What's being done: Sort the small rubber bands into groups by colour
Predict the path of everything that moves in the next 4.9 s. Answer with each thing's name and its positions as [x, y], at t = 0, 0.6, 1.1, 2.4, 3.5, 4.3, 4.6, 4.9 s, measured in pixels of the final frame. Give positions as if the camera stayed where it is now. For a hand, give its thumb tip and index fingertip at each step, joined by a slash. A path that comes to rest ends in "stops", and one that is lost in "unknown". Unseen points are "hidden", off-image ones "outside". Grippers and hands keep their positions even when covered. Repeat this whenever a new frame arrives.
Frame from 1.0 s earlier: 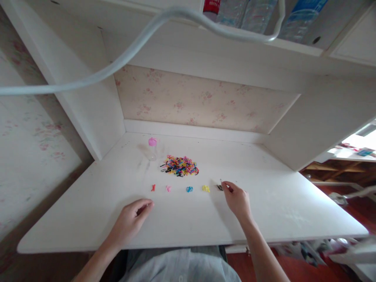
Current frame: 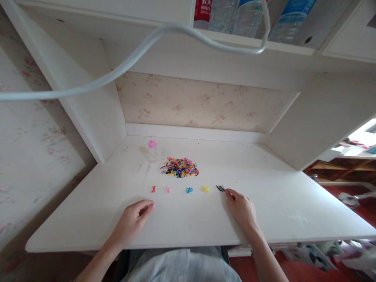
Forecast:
yellow rubber band: hidden hidden [190, 175] [208, 189] hidden hidden hidden hidden
black rubber band: hidden hidden hidden hidden hidden [178, 174] [201, 178] [222, 186]
left hand: [154, 207]/[156, 207] [154, 206]/[157, 208] [153, 206]/[157, 207] [154, 207]/[157, 210] [175, 188]/[175, 190] [177, 174]/[178, 177] [198, 176]/[198, 179] [220, 184]/[219, 188]
right hand: [228, 193]/[225, 191] [224, 191]/[221, 191] [192, 177]/[193, 177] [215, 193]/[214, 200] [215, 206]/[210, 206] stops

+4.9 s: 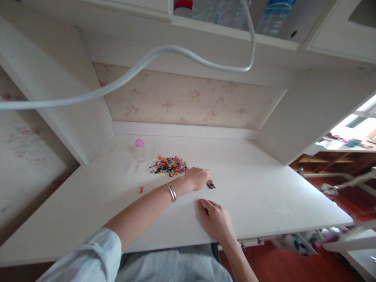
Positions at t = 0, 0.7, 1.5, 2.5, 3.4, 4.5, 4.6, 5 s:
left hand: [208, 182]/[207, 186] [202, 176]/[202, 178] [140, 204]/[143, 203] stops
right hand: [203, 204]/[197, 203] [202, 204]/[197, 205] [211, 180]/[212, 184] [213, 182]/[211, 182] [211, 178]/[210, 180] [214, 182]/[214, 186] [214, 181]/[214, 186] [221, 181]/[220, 185]

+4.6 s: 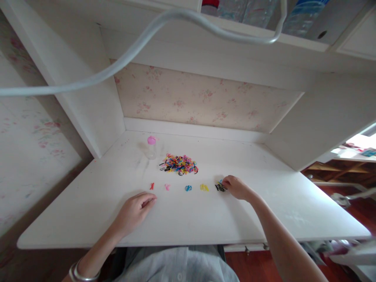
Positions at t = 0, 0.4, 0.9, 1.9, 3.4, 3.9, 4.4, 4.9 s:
blue rubber band: [222, 182] [227, 186] [229, 179] [192, 185] hidden [189, 186] [188, 188] hidden
yellow rubber band: [217, 183] [217, 183] [217, 183] hidden [223, 179] [207, 186] [207, 187] hidden
left hand: [154, 200]/[157, 201] [155, 200]/[157, 201] [162, 199]/[165, 201] [196, 183]/[197, 184] [196, 193]/[196, 194] [190, 192]/[194, 192] [176, 186]/[179, 186] [141, 205]/[143, 202]
right hand: [224, 183]/[224, 188] [232, 184]/[230, 187] [232, 179]/[231, 183] [226, 189]/[225, 193] [224, 178]/[223, 182] [211, 185]/[211, 191] [234, 184]/[231, 186] [218, 187]/[216, 185]

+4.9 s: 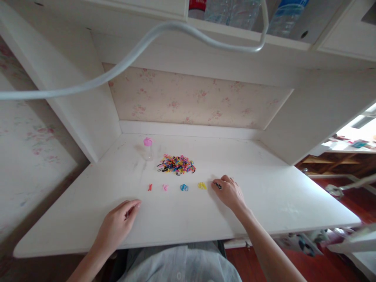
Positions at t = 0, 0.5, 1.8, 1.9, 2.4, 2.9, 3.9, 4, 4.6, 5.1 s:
yellow rubber band: hidden hidden [185, 171] [187, 170] [195, 170] [201, 185] hidden hidden hidden hidden
black rubber band: hidden hidden hidden hidden [184, 175] [184, 175] [186, 174] [187, 174] [216, 184] hidden
left hand: [139, 206]/[141, 203] [140, 207]/[142, 203] [139, 206]/[143, 204] [139, 206]/[144, 204] [139, 206]/[144, 205] [141, 207]/[144, 205] [185, 175]/[186, 176] [186, 175]/[186, 176] [212, 183]/[214, 184] [216, 175]/[218, 175]
right hand: [214, 184]/[213, 183] [215, 184]/[213, 183] [186, 170]/[187, 173] [188, 170]/[188, 174] [197, 170]/[195, 173] [205, 186]/[203, 187] [206, 201]/[202, 202] [206, 201]/[202, 202] [205, 202]/[201, 205] [205, 203]/[201, 206]

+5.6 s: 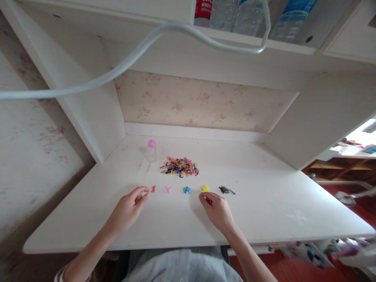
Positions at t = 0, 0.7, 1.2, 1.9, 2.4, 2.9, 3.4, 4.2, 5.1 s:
black rubber band: hidden [180, 175] [209, 182] hidden hidden hidden hidden hidden hidden
black rubber band: hidden hidden hidden hidden [164, 172] [162, 171] [201, 183] hidden hidden
left hand: [150, 194]/[151, 193] [142, 201]/[145, 202] [144, 202]/[147, 202] [146, 201]/[147, 202] [157, 179]/[158, 180] [163, 171]/[163, 173] [196, 182]/[196, 185] [215, 180]/[213, 185] [146, 202]/[149, 205]
right hand: [203, 195]/[198, 198] [184, 175]/[183, 178] [213, 184]/[210, 186] [234, 191]/[230, 191] [221, 202]/[218, 201] [220, 204]/[216, 203] [222, 204]/[218, 203] [224, 204]/[220, 204] [194, 176]/[194, 177]

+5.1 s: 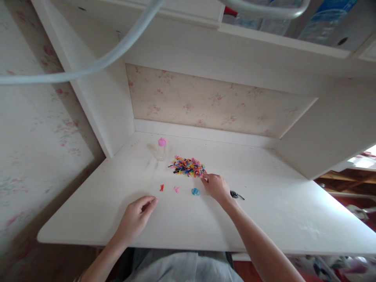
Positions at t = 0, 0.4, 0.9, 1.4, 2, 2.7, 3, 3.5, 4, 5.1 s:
pink rubber band: [202, 177] [201, 175] [204, 175] [180, 188] [177, 189] hidden hidden hidden hidden hidden
pink rubber band: hidden hidden hidden hidden hidden hidden [190, 166] [190, 173] [177, 189] [179, 188]
left hand: [156, 201]/[159, 204] [156, 202]/[159, 206] [157, 203]/[160, 206] [157, 202]/[160, 204] [158, 203]/[161, 204] [159, 203]/[161, 207] [158, 203]/[162, 205] [159, 203]/[162, 206] [159, 203]/[162, 204] [172, 169]/[172, 169]
right hand: [203, 178]/[202, 179] [202, 175]/[202, 178] [206, 175]/[204, 179] [185, 189]/[184, 194] [189, 193]/[188, 198] [191, 170]/[190, 171] [191, 168]/[190, 171] [192, 173]/[192, 178] [180, 188]/[181, 195] [199, 218]/[197, 226]

